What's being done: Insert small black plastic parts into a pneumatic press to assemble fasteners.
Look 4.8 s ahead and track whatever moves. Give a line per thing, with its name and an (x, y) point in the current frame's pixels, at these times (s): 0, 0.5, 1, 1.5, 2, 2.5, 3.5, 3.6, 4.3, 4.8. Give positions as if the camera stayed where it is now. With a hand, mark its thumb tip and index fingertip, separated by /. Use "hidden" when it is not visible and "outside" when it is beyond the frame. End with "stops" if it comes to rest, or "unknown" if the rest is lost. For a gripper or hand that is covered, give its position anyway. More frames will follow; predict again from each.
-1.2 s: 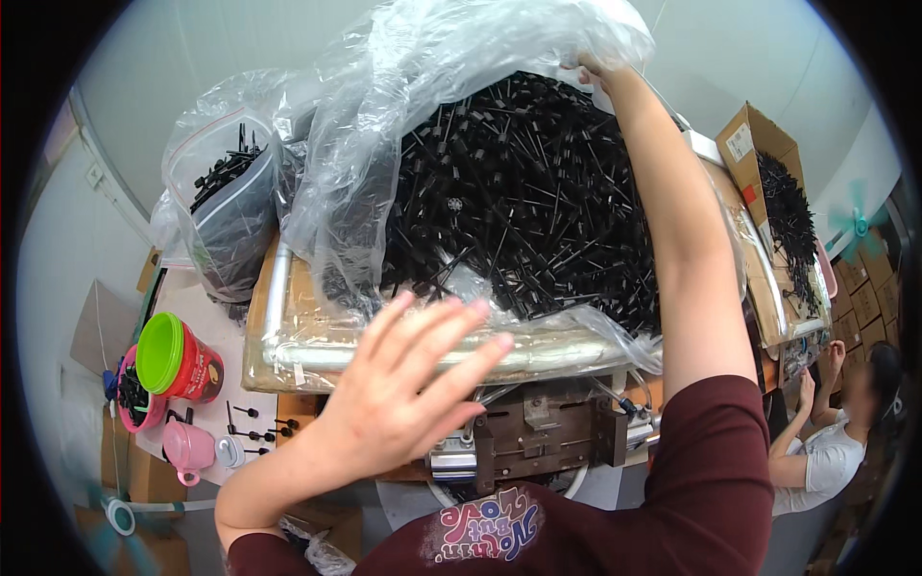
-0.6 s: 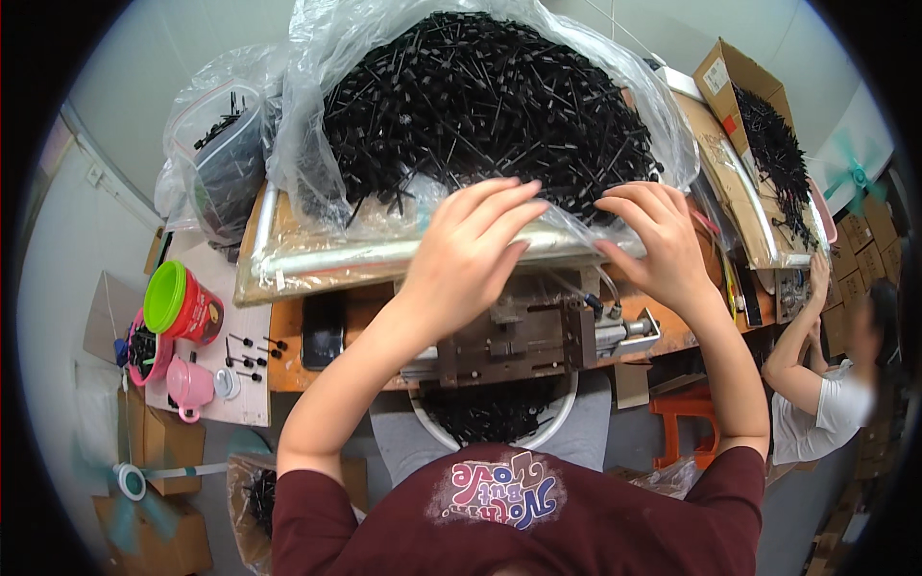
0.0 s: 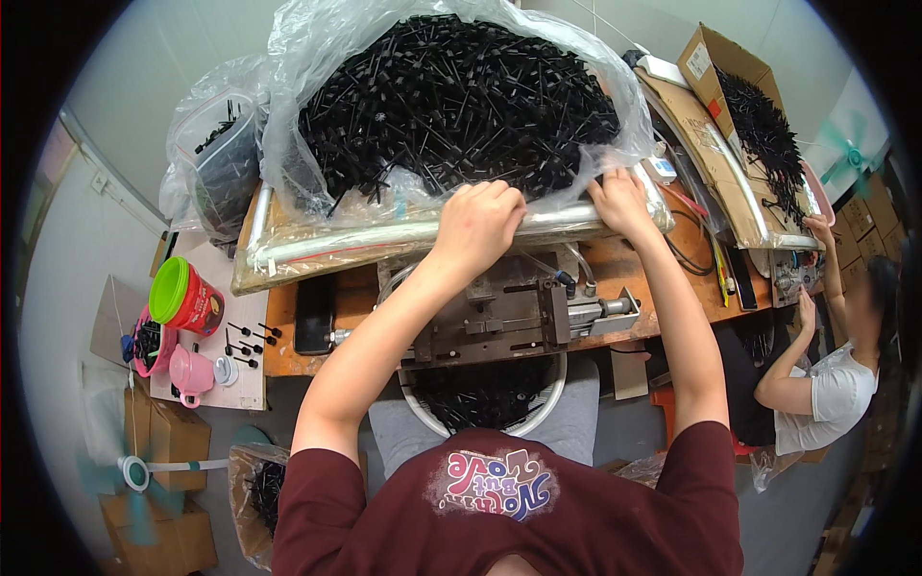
large clear plastic bag of black parts: (458, 108) (448, 110) (428, 112) stops
black plastic stem part: hidden hidden hidden hidden hidden hidden hidden hidden (463, 314) (428, 341)
left hand: (519, 213)/(517, 210) (557, 222)/(562, 208) (520, 312)/(514, 209) outside/(442, 549) (526, 502)/(512, 488) (485, 323)/(497, 295) (456, 196)/(451, 188) (455, 195)/(450, 187) (484, 329)/(501, 344) (456, 363)/(457, 325)
right hand: (582, 180)/(602, 158) (629, 155)/(641, 141) (600, 348)/(572, 317) outside (508, 455)/(504, 453) (515, 204)/(498, 190) (515, 316)/(509, 289) (513, 323)/(506, 298) (495, 379)/(497, 358) (495, 374)/(494, 363)

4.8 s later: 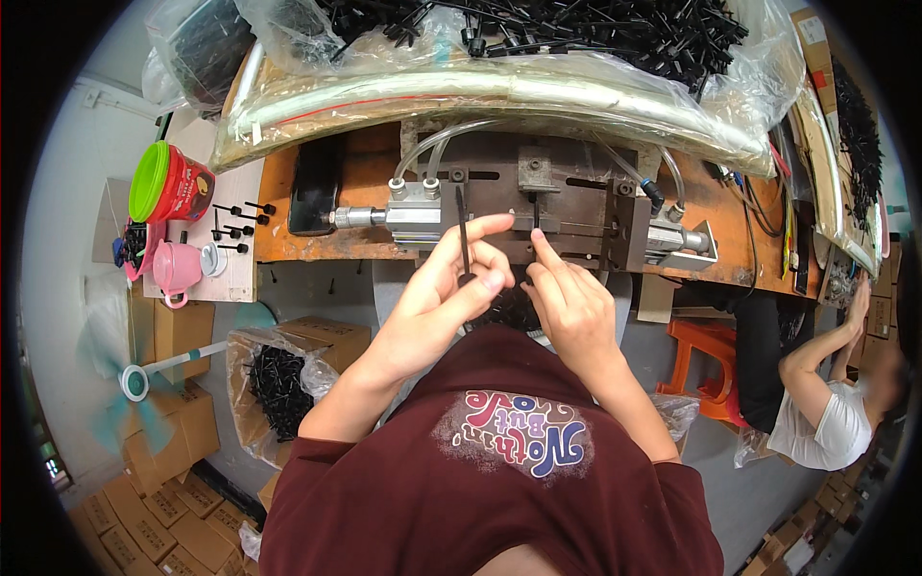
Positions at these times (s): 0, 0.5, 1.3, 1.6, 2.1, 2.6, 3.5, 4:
black plastic stem part: (464, 238) (511, 247) (541, 211) (539, 208) hidden hidden hidden hidden
black plastic stem part: hidden hidden hidden outside (547, 242) (537, 216) hidden hidden
black plastic stem part: hidden hidden hidden (611, 41) (569, 288) (604, 274) (535, 216) (536, 209)
left hand: (500, 276)/(506, 220) (488, 299)/(498, 249) (535, 285)/(537, 267) (534, 285)/(535, 266) (550, 316)/(552, 287) (531, 284)/(535, 263) (534, 300)/(531, 278) (534, 284)/(534, 266)
right hand: (537, 286)/(539, 272) (541, 280)/(545, 276) (511, 24)/(519, 6) (588, 16)/(586, 22) (526, 306)/(557, 266) (594, 281)/(590, 252) (602, 122)/(607, 118) (510, 34)/(523, 11)

